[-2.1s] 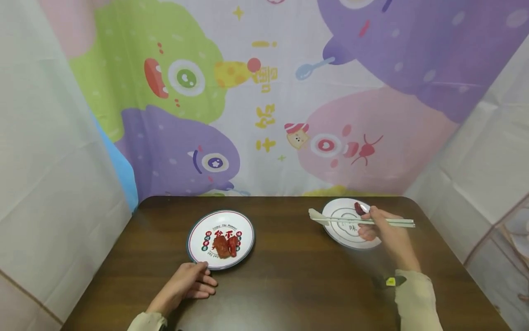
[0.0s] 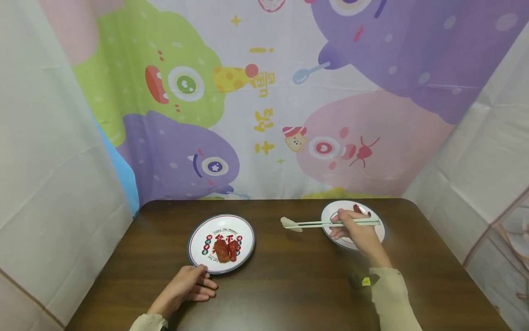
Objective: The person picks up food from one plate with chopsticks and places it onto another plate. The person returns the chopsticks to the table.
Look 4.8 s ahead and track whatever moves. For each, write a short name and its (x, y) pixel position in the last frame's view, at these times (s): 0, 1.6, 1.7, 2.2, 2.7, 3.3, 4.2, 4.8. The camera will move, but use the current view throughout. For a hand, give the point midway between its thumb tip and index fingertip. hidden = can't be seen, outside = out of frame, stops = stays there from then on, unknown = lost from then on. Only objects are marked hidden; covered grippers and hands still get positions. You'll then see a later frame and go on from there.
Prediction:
pale green chopsticks: (332, 224) (317, 227) (316, 227) (312, 225) (308, 224) (304, 224) (298, 225) (291, 228)
white dumpling: (290, 224) (275, 231) (274, 230) (271, 229) (267, 230) (265, 230) (259, 231) (254, 234)
right hand: (329, 214) (313, 217) (312, 217) (309, 215) (305, 214) (301, 214) (295, 216) (288, 217)

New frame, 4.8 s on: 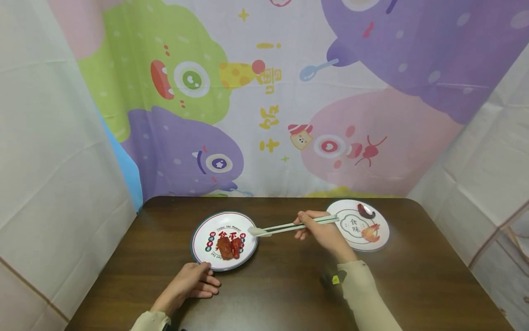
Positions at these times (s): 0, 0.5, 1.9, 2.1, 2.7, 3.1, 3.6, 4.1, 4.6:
pale green chopsticks: (295, 226) (291, 227) (279, 230) (278, 230) (274, 232) (274, 235) stops
white dumpling: (258, 232) (254, 231) (248, 231) (247, 230) (246, 231) (247, 231) (247, 233) stops
right hand: (292, 216) (289, 218) (275, 224) (274, 224) (271, 229) (268, 234) stops

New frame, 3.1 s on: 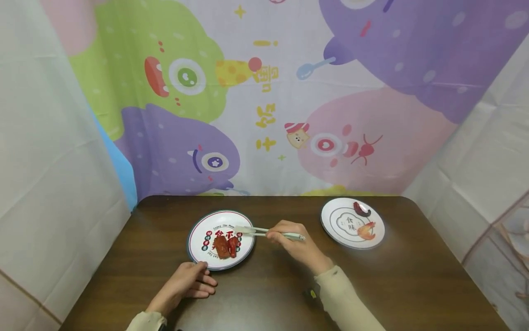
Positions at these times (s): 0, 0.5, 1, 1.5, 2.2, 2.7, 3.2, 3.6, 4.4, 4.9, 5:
pale green chopsticks: (270, 234) (270, 235) (268, 236) (268, 236) (283, 234) (310, 234) (322, 232) (342, 229) (371, 231) (384, 231) (387, 232)
right hand: (265, 233) (265, 236) (264, 236) (264, 234) (282, 227) (304, 224) (316, 225) (334, 223) (360, 221) (374, 222) (377, 223)

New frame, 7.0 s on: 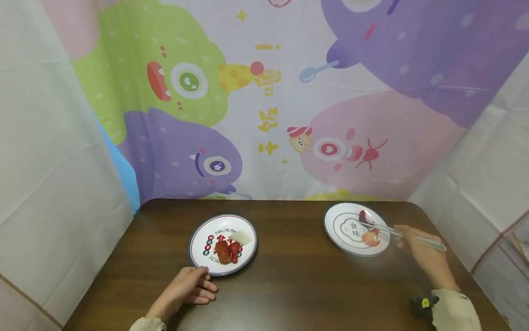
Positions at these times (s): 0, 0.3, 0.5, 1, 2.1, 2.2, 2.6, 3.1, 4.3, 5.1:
pale green chopsticks: (402, 234) (399, 234) (399, 235) (399, 235) (397, 237) (397, 237) (395, 237) (396, 237) (391, 237) (389, 238)
dark red curved food piece: (365, 219) (363, 219) (363, 218) (362, 219) (361, 221) (360, 221) (358, 221) (356, 221) (347, 222) (343, 225)
right hand: (390, 223) (388, 224) (389, 224) (390, 224) (386, 226) (386, 226) (386, 226) (385, 226) (383, 225) (378, 227)

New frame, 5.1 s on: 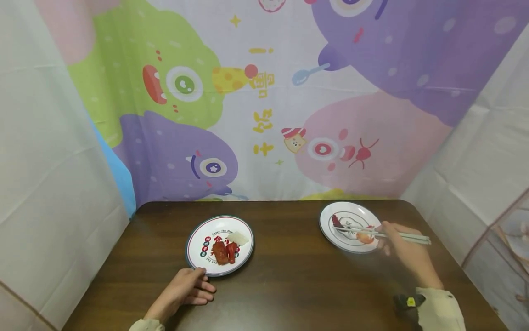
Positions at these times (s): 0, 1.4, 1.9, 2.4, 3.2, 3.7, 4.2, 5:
pale green chopsticks: (382, 234) (377, 234) (375, 235) (371, 234) (367, 234) (364, 232) (360, 232) (353, 231)
dark red curved food piece: (337, 223) (331, 224) (329, 224) (326, 225) (323, 224) (319, 222) (315, 222) (308, 222)
right hand: (372, 224) (365, 223) (364, 225) (361, 224) (358, 224) (355, 223) (352, 223) (345, 222)

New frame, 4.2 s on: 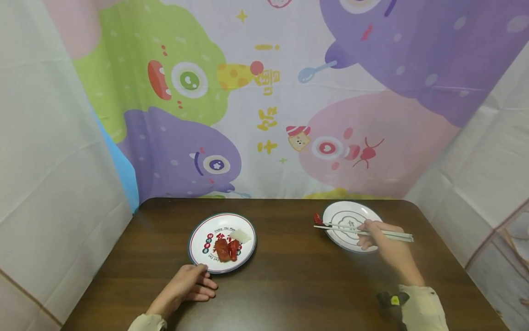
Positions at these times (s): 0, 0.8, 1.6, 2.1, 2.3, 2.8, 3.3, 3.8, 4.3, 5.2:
pale green chopsticks: (364, 232) (357, 231) (351, 230) (348, 229) (348, 229) (346, 230) (343, 230) (341, 231) stops
dark red curved food piece: (318, 221) (311, 221) (306, 220) (304, 219) (303, 220) (301, 221) (299, 222) (296, 223) (297, 222) (292, 221)
right hand: (355, 223) (348, 222) (344, 221) (341, 221) (340, 221) (339, 222) (336, 222) (334, 223) (336, 222) (332, 221)

